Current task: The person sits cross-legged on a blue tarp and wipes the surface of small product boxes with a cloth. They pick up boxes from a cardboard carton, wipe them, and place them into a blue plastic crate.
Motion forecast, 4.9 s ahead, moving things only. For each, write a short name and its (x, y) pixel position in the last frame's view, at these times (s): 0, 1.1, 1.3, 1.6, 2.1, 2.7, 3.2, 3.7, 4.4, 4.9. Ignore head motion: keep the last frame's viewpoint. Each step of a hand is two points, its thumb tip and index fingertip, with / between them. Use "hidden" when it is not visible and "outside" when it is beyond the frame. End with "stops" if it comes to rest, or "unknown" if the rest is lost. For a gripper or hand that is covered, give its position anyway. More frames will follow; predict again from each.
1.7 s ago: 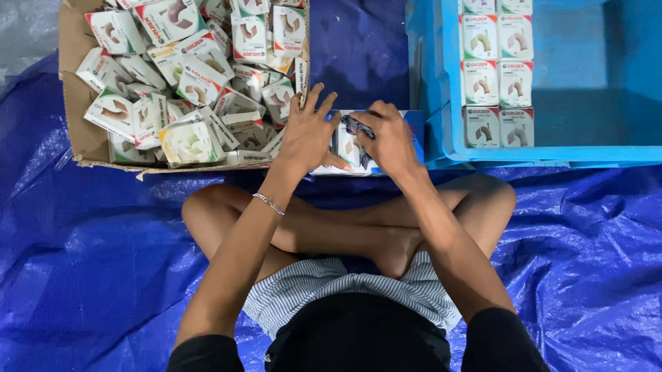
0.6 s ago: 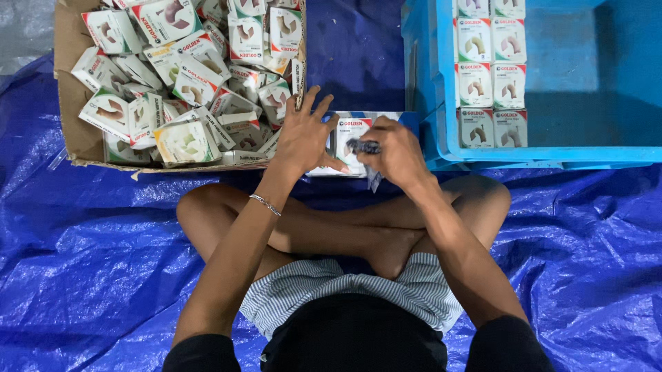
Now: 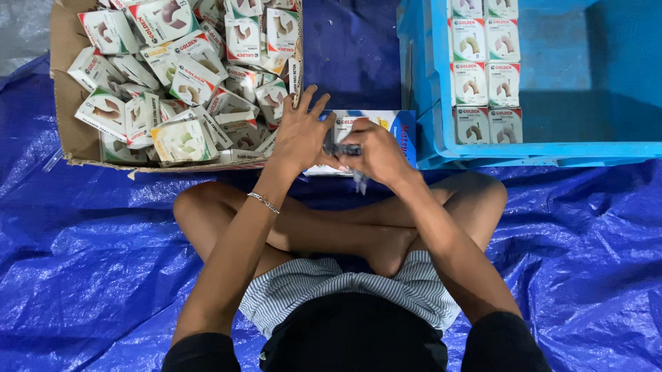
blue-grey patterned cloth: (349, 154) (349, 139) (358, 155) (353, 133) (364, 140) (367, 150) (353, 136) (355, 153) (348, 141) (369, 139)
right hand: (335, 161)/(339, 148) (338, 137)/(340, 130) (343, 153)/(343, 145) (343, 130)/(346, 124) (355, 132)/(358, 128) (357, 143)/(359, 139) (342, 132)/(344, 128) (341, 170)/(344, 141) (338, 138)/(339, 131) (359, 137)/(362, 133)

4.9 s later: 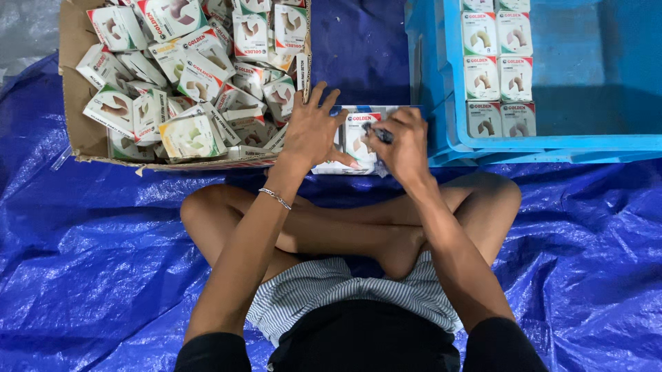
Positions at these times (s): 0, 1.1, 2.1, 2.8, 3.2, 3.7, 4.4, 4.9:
blue-grey patterned cloth: (380, 135) (364, 130) (364, 148) (363, 140) (371, 148) (360, 152) (359, 151) (361, 129)
right hand: (369, 133)/(372, 129) (357, 124)/(358, 110) (351, 143)/(358, 130) (350, 135)/(355, 126) (362, 149)/(362, 139) (353, 149)/(353, 139) (352, 151)/(353, 142) (356, 119)/(359, 115)

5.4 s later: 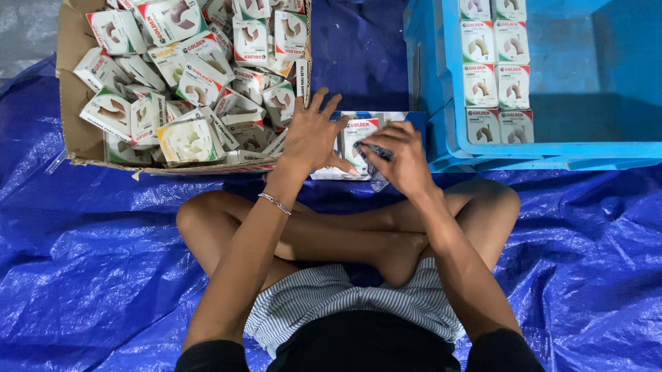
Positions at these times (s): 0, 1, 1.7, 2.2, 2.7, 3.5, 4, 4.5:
blue-grey patterned cloth: (375, 156) (365, 133) (369, 134) (379, 139) (374, 162) (381, 157) (392, 132) (391, 151)
right hand: (364, 149)/(361, 143) (356, 130)/(355, 111) (358, 134)/(360, 117) (366, 136)/(370, 126) (356, 159)/(360, 149) (369, 151)/(371, 144) (380, 120)/(385, 123) (381, 139)/(386, 142)

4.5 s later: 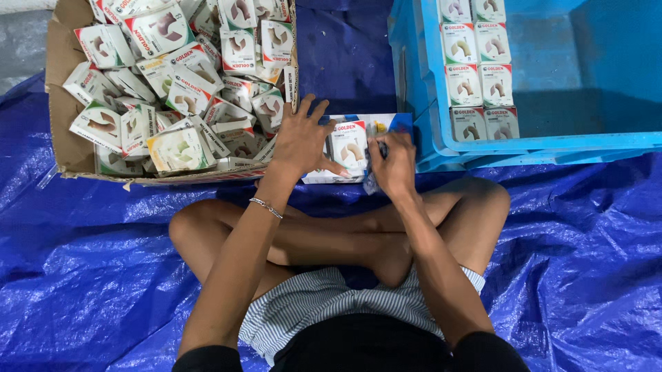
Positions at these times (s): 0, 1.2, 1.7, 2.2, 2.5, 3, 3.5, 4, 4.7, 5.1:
blue-grey patterned cloth: (380, 152) (367, 119) (385, 140) (384, 152) (380, 169) (378, 138) (381, 170) (374, 133) (378, 170) (371, 134)
left hand: (349, 174)/(334, 127) (346, 174)/(333, 127) (338, 175)/(333, 131) (350, 163)/(334, 126) (334, 165)/(332, 127) (337, 169)/(336, 130) (339, 166)/(335, 130) (335, 166)/(337, 127) (346, 173)/(333, 121) (341, 172)/(336, 125)
right hand: (370, 140)/(374, 144) (359, 102)/(363, 107) (364, 132)/(375, 129) (373, 136)/(382, 143) (368, 172)/(379, 152) (373, 130)/(379, 120) (373, 158)/(373, 152) (354, 126)/(358, 117) (376, 173)/(375, 155) (371, 128)/(373, 114)

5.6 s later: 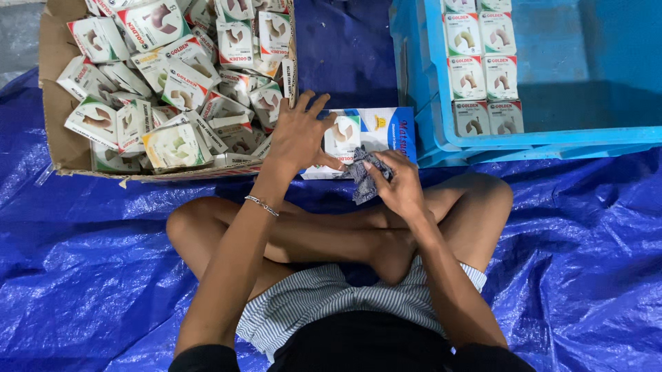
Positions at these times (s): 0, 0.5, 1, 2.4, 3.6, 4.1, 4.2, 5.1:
blue-grey patterned cloth: (367, 172) (363, 130) (369, 163) (383, 153) (378, 136) (378, 135) (381, 139) (374, 156)
right hand: (367, 163)/(367, 154) (359, 125)/(360, 116) (361, 154)/(364, 152) (377, 143)/(384, 140) (369, 127)/(370, 130) (368, 126)/(370, 121) (371, 132)/(376, 130) (364, 151)/(373, 146)

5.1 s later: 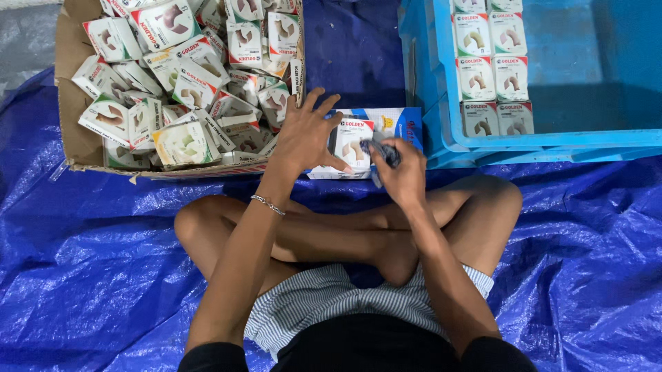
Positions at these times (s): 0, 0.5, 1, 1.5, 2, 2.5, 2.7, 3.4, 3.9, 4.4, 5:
blue-grey patterned cloth: (381, 155) (380, 157) (357, 129) (368, 142) (370, 157) (378, 144) (395, 148) (385, 115) (372, 159) (356, 154) (353, 152)
left hand: (348, 170)/(340, 118) (352, 168)/(339, 117) (350, 167)/(334, 118) (348, 169)/(336, 121) (349, 169)/(336, 121) (353, 164)/(334, 129) (360, 146)/(337, 134) (348, 172)/(345, 115) (345, 167)/(347, 116) stops
right hand: (371, 150)/(380, 145) (369, 152)/(378, 150) (353, 134)/(350, 123) (358, 141)/(360, 133) (356, 156)/(359, 149) (356, 181)/(358, 135) (370, 157)/(371, 130) (373, 112)/(375, 96) (357, 163)/(359, 154) (345, 155)/(344, 149) (342, 156)/(342, 151)

